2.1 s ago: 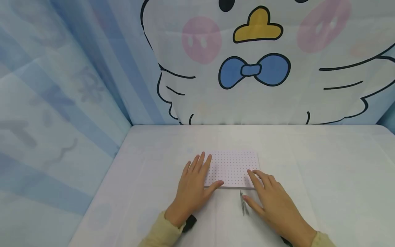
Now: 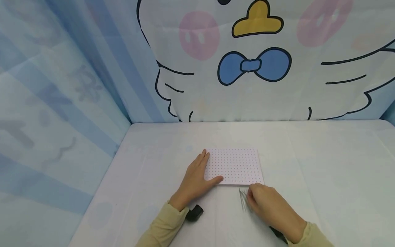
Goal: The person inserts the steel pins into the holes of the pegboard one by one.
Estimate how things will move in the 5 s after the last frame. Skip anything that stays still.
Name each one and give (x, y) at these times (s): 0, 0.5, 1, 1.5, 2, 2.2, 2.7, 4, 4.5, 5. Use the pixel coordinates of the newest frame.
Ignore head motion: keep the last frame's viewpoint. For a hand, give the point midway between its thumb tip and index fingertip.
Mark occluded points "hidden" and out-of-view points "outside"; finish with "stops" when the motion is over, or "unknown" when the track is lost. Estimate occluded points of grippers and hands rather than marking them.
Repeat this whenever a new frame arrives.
thin steel pin: (248, 196) (245, 195) (241, 189) (241, 177) (240, 166) (238, 165) stops
right hand: (249, 197) (246, 197) (241, 189) (241, 178) (240, 166) (240, 164) (241, 163) (243, 163) (245, 174) (247, 193)

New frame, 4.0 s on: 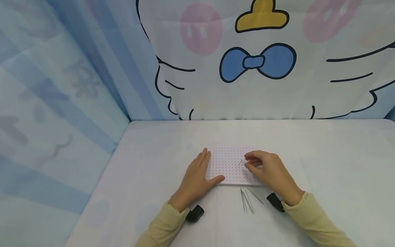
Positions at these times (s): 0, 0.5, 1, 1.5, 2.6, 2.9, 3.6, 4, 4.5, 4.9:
thin steel pin: hidden hidden hidden hidden (244, 196) (245, 196) (245, 187) (247, 177) (244, 164) (243, 163)
right hand: (245, 162) (247, 174) (249, 193) (246, 202) (252, 202) (250, 199) (247, 190) (247, 178) (245, 164) (244, 164)

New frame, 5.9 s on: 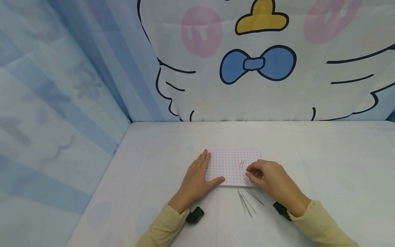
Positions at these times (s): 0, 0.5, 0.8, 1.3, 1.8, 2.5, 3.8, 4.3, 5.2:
thin steel pin: hidden hidden hidden (251, 196) (251, 196) (250, 197) (249, 182) (254, 177) (247, 165)
right hand: (248, 174) (249, 188) (251, 195) (253, 201) (256, 200) (259, 200) (255, 187) (256, 179) (248, 167)

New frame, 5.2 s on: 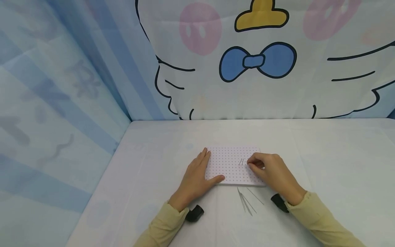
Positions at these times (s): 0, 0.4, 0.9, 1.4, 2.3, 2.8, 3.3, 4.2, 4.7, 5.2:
thin steel pin: (256, 197) (256, 197) (256, 197) (256, 197) (256, 197) (256, 197) (256, 197) (256, 197) (256, 183) (257, 166)
right hand: (248, 165) (247, 165) (246, 164) (249, 164) (252, 182) (254, 192) (254, 194) (262, 200) (259, 185) (259, 168)

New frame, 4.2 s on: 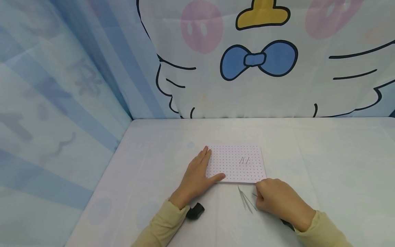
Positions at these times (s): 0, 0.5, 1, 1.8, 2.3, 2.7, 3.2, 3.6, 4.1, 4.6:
thin steel pin: (256, 196) (256, 182) (258, 165) (251, 161) stops
right hand: (263, 198) (260, 184) (260, 166) (252, 161) (251, 163) (254, 158) (254, 168) (251, 179) (245, 192) (246, 198)

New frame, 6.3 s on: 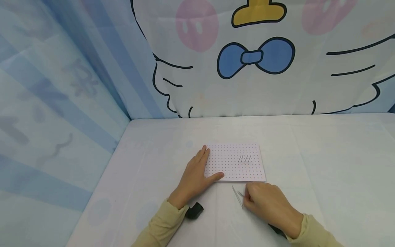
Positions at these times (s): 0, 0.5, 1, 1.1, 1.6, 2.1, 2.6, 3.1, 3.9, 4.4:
thin steel pin: (243, 195) (242, 194) (245, 187) (246, 185) (251, 174) (255, 163) (252, 160) stops
right hand: (250, 198) (247, 200) (248, 193) (249, 190) (254, 176) (256, 164) (255, 162) (252, 161) (255, 167) (250, 179)

